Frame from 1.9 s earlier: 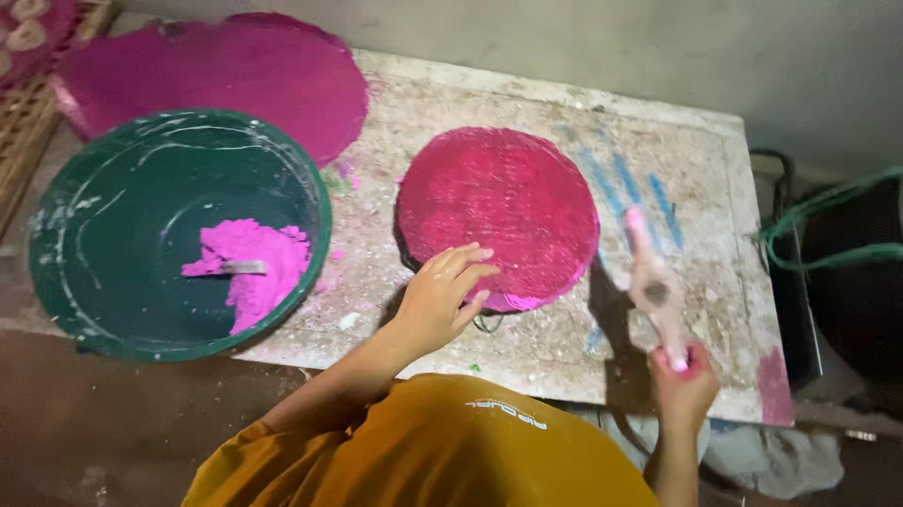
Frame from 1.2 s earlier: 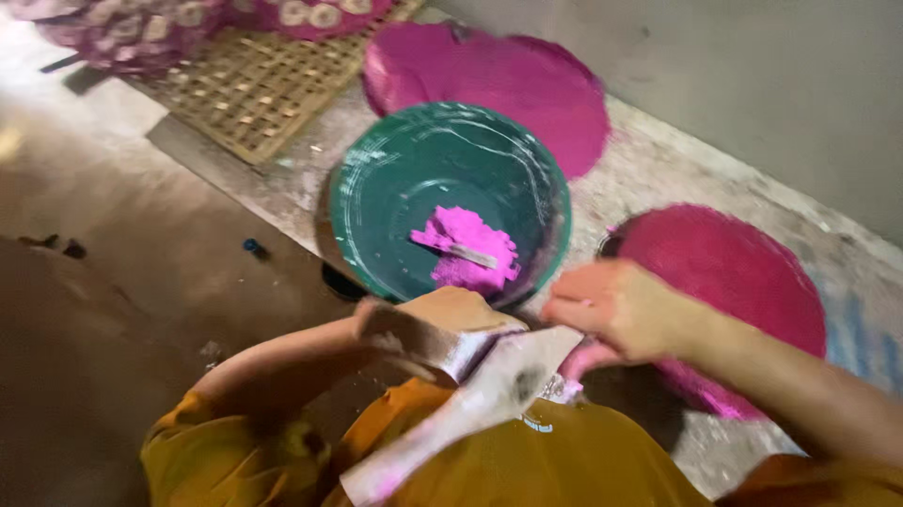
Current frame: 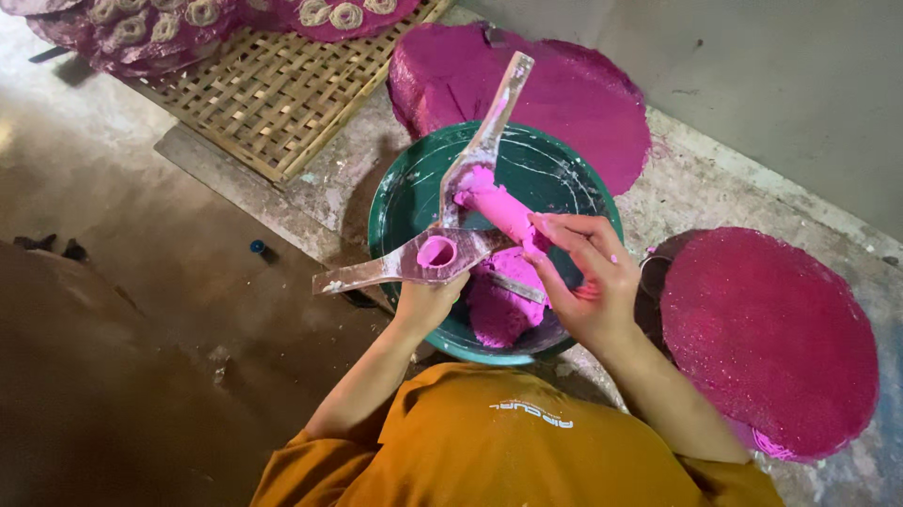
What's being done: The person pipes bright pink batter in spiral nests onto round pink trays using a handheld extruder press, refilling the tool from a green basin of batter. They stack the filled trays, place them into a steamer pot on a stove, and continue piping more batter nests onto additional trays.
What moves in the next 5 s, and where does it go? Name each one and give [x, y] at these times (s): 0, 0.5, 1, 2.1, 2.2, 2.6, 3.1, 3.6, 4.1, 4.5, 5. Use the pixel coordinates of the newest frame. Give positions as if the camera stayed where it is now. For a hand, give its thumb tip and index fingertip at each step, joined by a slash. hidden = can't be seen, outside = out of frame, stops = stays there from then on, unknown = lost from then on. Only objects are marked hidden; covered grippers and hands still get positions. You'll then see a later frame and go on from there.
wooden press barrel with handles: [436, 256] [438, 261] [403, 278] [403, 289] [406, 290] [400, 283] [407, 275] [404, 267] [410, 265] [419, 268] [439, 263]
wooden press plunger with handles: [477, 183] [467, 189] [409, 207] [412, 219] [414, 219] [409, 214] [418, 207] [422, 201] [430, 198] [438, 202] [464, 198]
flat wooden spatula: [516, 287] [497, 276] [480, 266] [573, 277] [586, 278] [586, 278] [586, 278] [586, 278] [525, 277] [539, 286] [558, 297]
left hand: [467, 267]/[459, 254] [456, 254]/[441, 221] [432, 259]/[406, 238] [431, 264]/[401, 241] [432, 262]/[402, 240] [431, 259]/[398, 235] [435, 257]/[410, 237] [437, 254]/[410, 228] [439, 251]/[410, 221] [440, 252]/[413, 223] [458, 261]/[439, 224]
right hand: [529, 255]/[541, 221] [487, 286]/[451, 265] [518, 286]/[519, 273] [522, 225]/[512, 237] [516, 230]/[508, 243] [470, 323]/[458, 309] [508, 319]/[491, 310] [600, 291]/[615, 284] [551, 281]/[550, 276] [494, 301]/[484, 290] [600, 310]/[579, 300]

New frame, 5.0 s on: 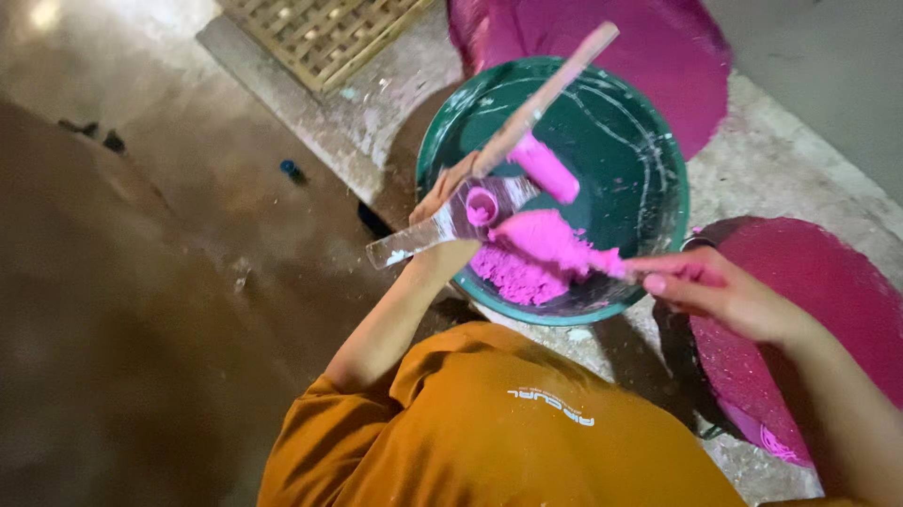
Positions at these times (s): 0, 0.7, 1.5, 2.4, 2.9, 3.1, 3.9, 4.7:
wooden press barrel with handles: [480, 208] [479, 198] [506, 198] [451, 121] [380, 179] [378, 192] [720, 425] [830, 442]
wooden press plunger with handles: [519, 141] [522, 149] [555, 142] [470, 53] [386, 97] [390, 102] outside outside
flat wooden spatula: [607, 263] [593, 216] [568, 217] [533, 212] [479, 240] [492, 251] [544, 291] [544, 291]
left hand: [500, 209]/[487, 166] [504, 213]/[505, 177] [513, 201]/[511, 153] [462, 136]/[415, 72] [414, 173]/[384, 149] [417, 202]/[401, 179] [738, 464]/[743, 419] [831, 304]/[897, 303]
right hand: [642, 286]/[619, 272] [666, 256]/[630, 223] [614, 247]/[594, 219] [562, 246]/[550, 216] [492, 273]/[484, 264] [526, 255]/[519, 241] outside outside/[821, 478]

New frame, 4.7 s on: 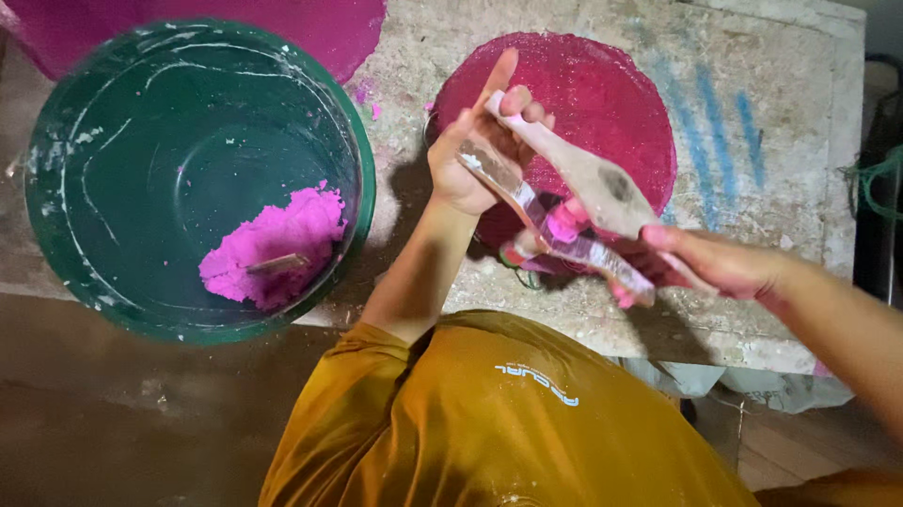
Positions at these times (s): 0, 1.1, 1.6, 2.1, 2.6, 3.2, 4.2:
wooden press barrel with handles: [553, 232] [527, 186] [523, 182] [513, 186] [493, 142] [488, 114] [504, 104]
wooden press plunger with handles: [604, 190] [560, 151] [558, 146] [549, 142] [517, 103] [515, 75] [527, 58]
left hand: [449, 117]/[503, 73] [430, 78]/[454, 79] [460, 144]/[486, 141] [377, 67]/[446, 54] [369, 42]/[400, 60] [364, 15]/[400, 26] outside
right hand: [647, 229]/[599, 252] [596, 190]/[602, 224] [590, 185]/[583, 203] [591, 168]/[570, 208] [555, 125]/[572, 170] [553, 103]/[571, 140] [572, 77]/[562, 128]

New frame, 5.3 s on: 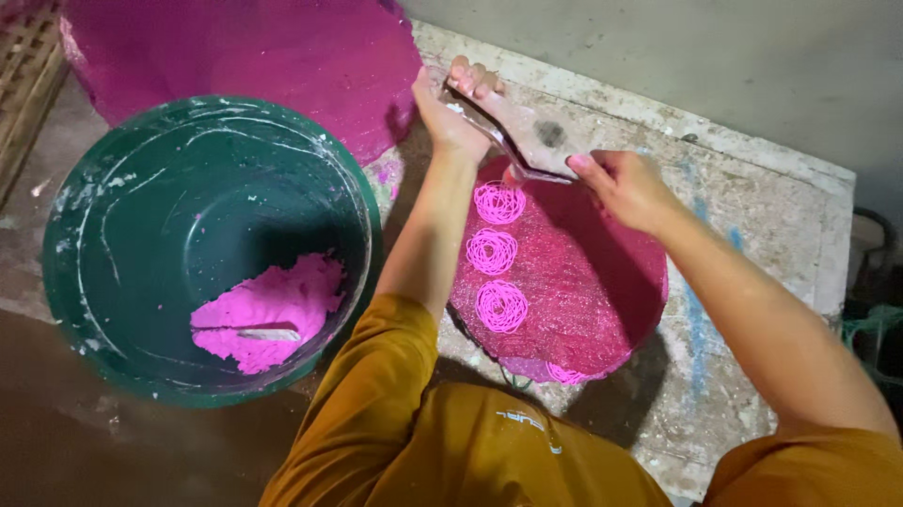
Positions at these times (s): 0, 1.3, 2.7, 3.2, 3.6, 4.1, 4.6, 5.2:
wooden press barrel with handles: [519, 162] [550, 164] [596, 145] [506, 295] [338, 410] [201, 338] [133, 295] [132, 298]
wooden press plunger with handles: [545, 135] [575, 141] [626, 131] [565, 260] [371, 488] [312, 276] [127, 209] [123, 216]
left hand: [426, 69]/[458, 81] [495, 59]/[502, 84] [549, 144]/[546, 121] [510, 276]/[542, 236] [337, 442]/[381, 415] [180, 353]/[221, 344] [165, 286]/[145, 275] [164, 285]/[111, 253]
right hand: [575, 163]/[589, 189] [606, 164]/[607, 184] [651, 162]/[645, 194] [610, 338]/[636, 286] [425, 486]/[458, 442] [337, 270]/[317, 249] [287, 307]/[294, 287] [284, 301]/[282, 291]

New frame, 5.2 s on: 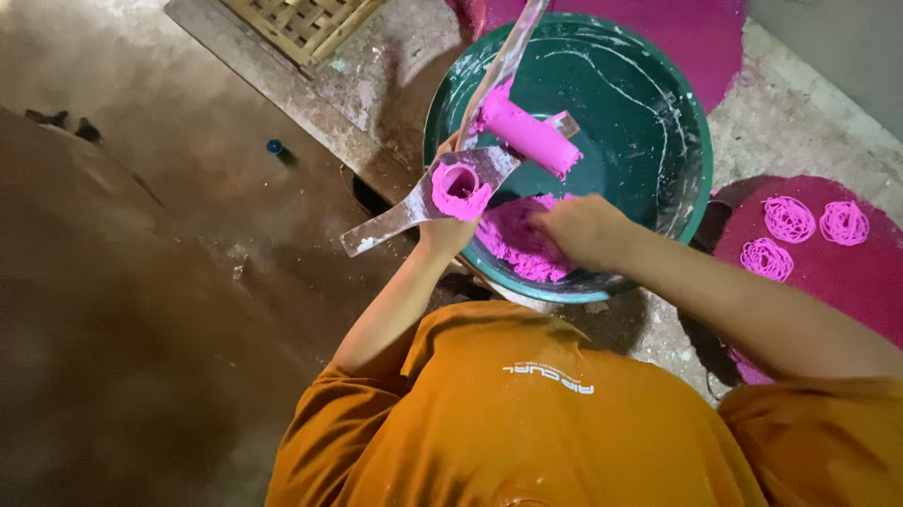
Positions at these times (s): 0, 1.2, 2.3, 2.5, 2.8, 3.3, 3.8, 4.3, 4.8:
wooden press barrel with handles: [460, 184] [512, 152] [528, 194] [492, 166] [526, 175] [494, 142] [475, 133] [750, 341] outside
wooden press plunger with handles: [497, 113] [557, 62] [599, 155] [551, 117] [612, 123] [513, 44] [551, 45] outside outside
flat wooden spatula: hidden [562, 143] [585, 174] [590, 180] [576, 175] [553, 144] [556, 262] stops
left hand: [488, 184]/[468, 140] [528, 145]/[506, 85] [534, 199]/[557, 155] [521, 187]/[521, 133] [545, 197]/[552, 142] [513, 147]/[489, 99] [512, 176]/[514, 146] [771, 395]/[794, 358] outside
right hand: [546, 239]/[539, 229] [614, 202]/[602, 152] [599, 220]/[593, 201] [682, 211]/[658, 186] [630, 200]/[620, 177] [576, 179]/[572, 150] [606, 206]/[628, 152] outside outside

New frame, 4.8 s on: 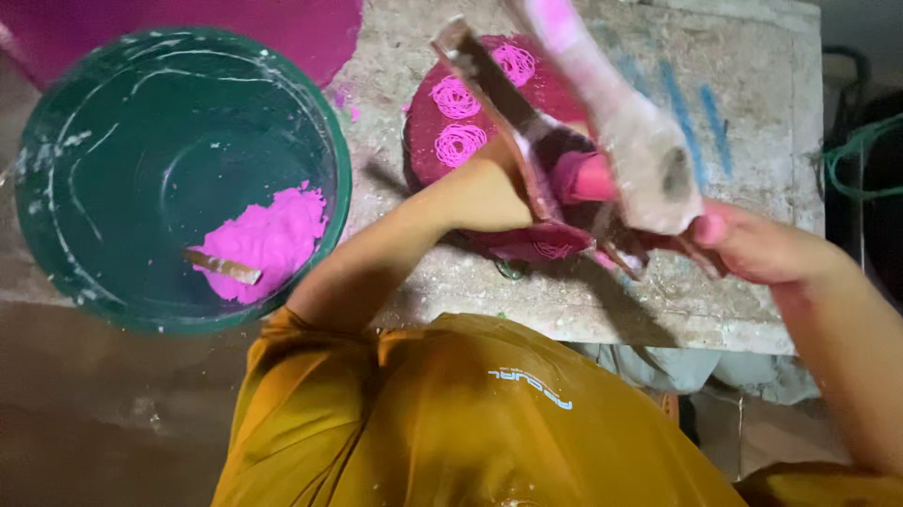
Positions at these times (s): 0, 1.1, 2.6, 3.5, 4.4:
wooden press barrel with handles: [553, 180] [554, 201] [540, 167] [534, 141] [535, 147]
wooden press plunger with handles: [652, 166] [597, 182] [576, 132] [566, 113] [568, 120]
left hand: [577, 229]/[597, 162] [480, 70]/[502, 86] [428, 35]/[477, 49] [435, 32]/[465, 52] [451, 38]/[489, 37]
right hand: [703, 223]/[628, 172] [623, 218]/[619, 252] [610, 161]/[596, 204] [591, 140]/[605, 174] [607, 132]/[591, 178]

